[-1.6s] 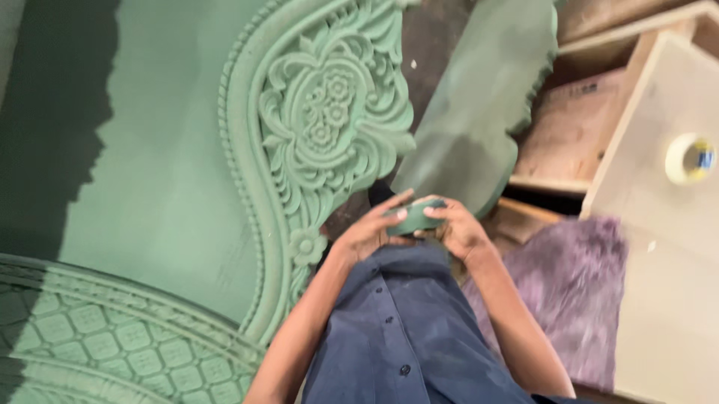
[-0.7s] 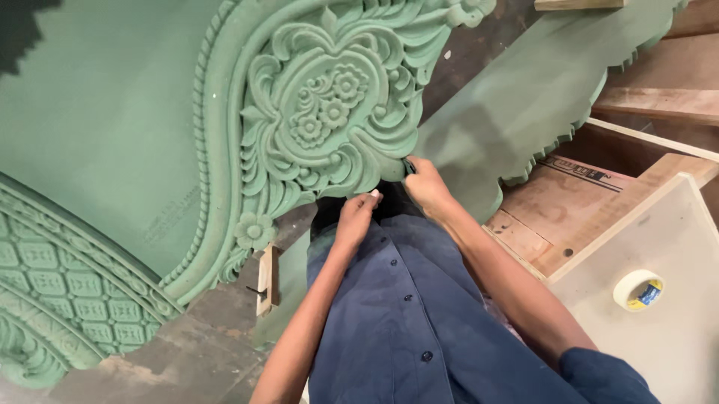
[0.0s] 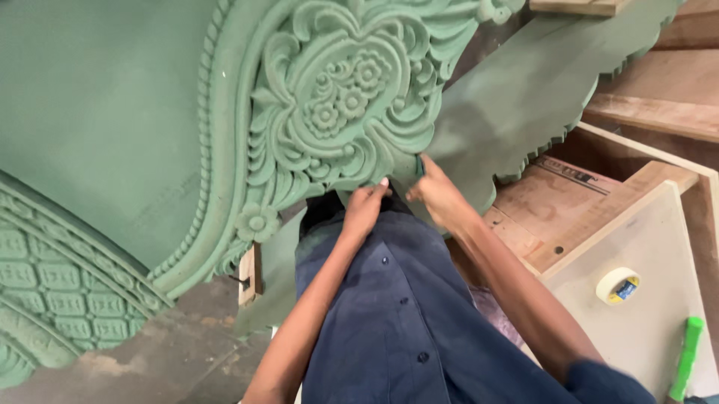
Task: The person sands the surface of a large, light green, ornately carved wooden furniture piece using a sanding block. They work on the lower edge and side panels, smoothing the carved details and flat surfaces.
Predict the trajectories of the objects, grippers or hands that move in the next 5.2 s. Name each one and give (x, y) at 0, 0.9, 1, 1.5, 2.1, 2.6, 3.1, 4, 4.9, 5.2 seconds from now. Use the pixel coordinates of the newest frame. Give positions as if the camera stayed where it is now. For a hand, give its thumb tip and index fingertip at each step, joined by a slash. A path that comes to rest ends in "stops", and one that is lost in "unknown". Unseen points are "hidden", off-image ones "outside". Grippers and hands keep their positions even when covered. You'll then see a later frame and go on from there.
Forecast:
folded dark green sandpaper piece: (419, 167) (421, 180) (420, 172) (427, 165) (425, 162) (428, 165) (423, 168) (425, 163) (454, 155) (460, 101)
folded green sandpaper piece: hidden (386, 175) (387, 176) (387, 176) (387, 177) hidden hidden hidden (381, 206) (406, 191)
left hand: (386, 181)/(390, 193) (381, 175)/(386, 191) (381, 177)/(386, 192) (383, 178)/(385, 195) (384, 177)/(384, 194) (389, 181)/(386, 197) (386, 182)/(382, 196) (383, 181)/(387, 192) (375, 218)/(380, 203) (408, 192)/(400, 189)
right hand: (412, 193)/(405, 155) (407, 200)/(403, 160) (411, 192)/(406, 163) (430, 168)/(425, 159) (433, 167)/(423, 156) (432, 174)/(425, 160) (415, 177)/(409, 160) (411, 194)/(408, 161) (434, 157)/(432, 160) (446, 111)/(442, 106)

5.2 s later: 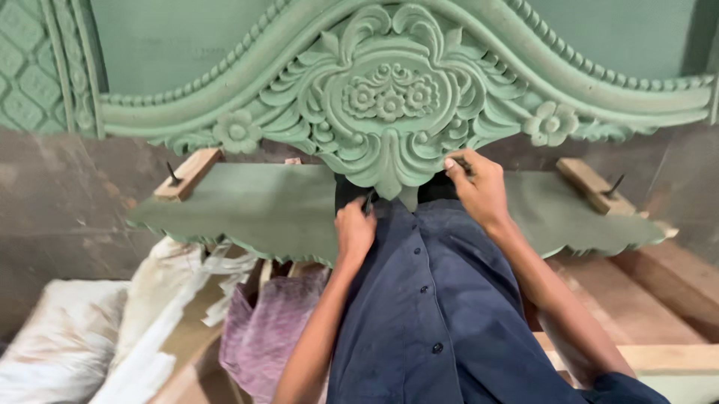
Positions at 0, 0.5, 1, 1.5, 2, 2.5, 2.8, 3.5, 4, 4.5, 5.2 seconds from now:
folded green sandpaper piece: (368, 204) (380, 189) (379, 183) (382, 179) (380, 177) (381, 189) (374, 189) (390, 197) (377, 198) (373, 185) (376, 178)
left hand: (370, 207)/(365, 200) (380, 196)/(376, 182) (382, 190)/(377, 179) (384, 190)/(381, 176) (390, 190)/(383, 174) (404, 192)/(389, 169) (360, 182)/(382, 160) (359, 186)/(373, 164) (378, 191)/(379, 183) (358, 181)/(360, 170) (348, 182)/(364, 161)
right hand: (447, 163)/(447, 159) (405, 175)/(394, 157) (399, 177)/(383, 158) stops

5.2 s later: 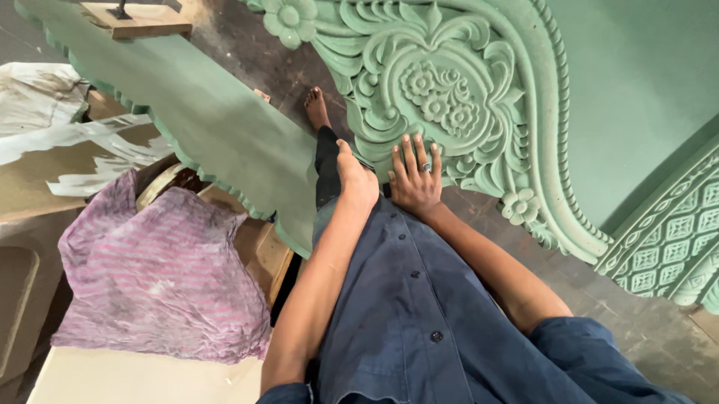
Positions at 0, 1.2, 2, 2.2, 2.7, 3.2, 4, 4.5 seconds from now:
folded green sandpaper piece: (363, 163) hidden (374, 167) (371, 169) (367, 181) (369, 180) (392, 185) (405, 185)
left hand: (339, 148)/(362, 141) (342, 116)/(333, 122) (385, 161)/(373, 145) (378, 161)/(371, 153) (351, 161)/(368, 153) (355, 157)/(370, 153) (371, 178)/(390, 165) (414, 177)/(409, 171)
right hand: (392, 174)/(396, 150) (392, 174)/(395, 150) (392, 174)/(394, 150) (395, 174)/(395, 151) (427, 163)/(430, 139) (422, 167)/(429, 140) (423, 164)/(431, 136) (422, 170)/(431, 139)

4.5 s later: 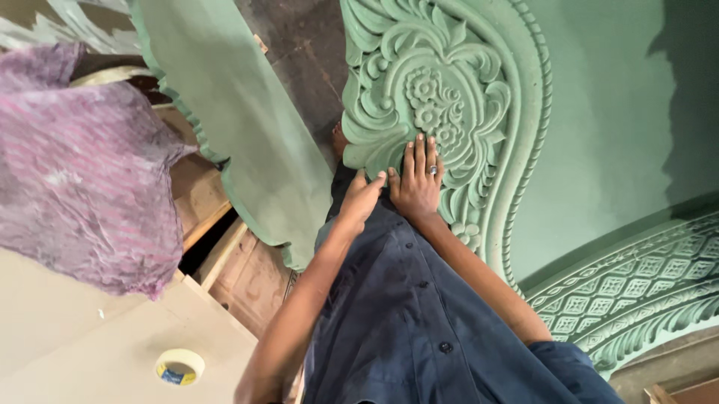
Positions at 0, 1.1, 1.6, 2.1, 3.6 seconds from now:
left hand: (383, 173)/(380, 168) (356, 177)/(379, 163) (350, 182)/(368, 160) (354, 179)/(368, 156) (349, 165)/(366, 145)
right hand: (393, 169)/(413, 143) (408, 165)/(409, 146) (420, 175)/(418, 153) stops

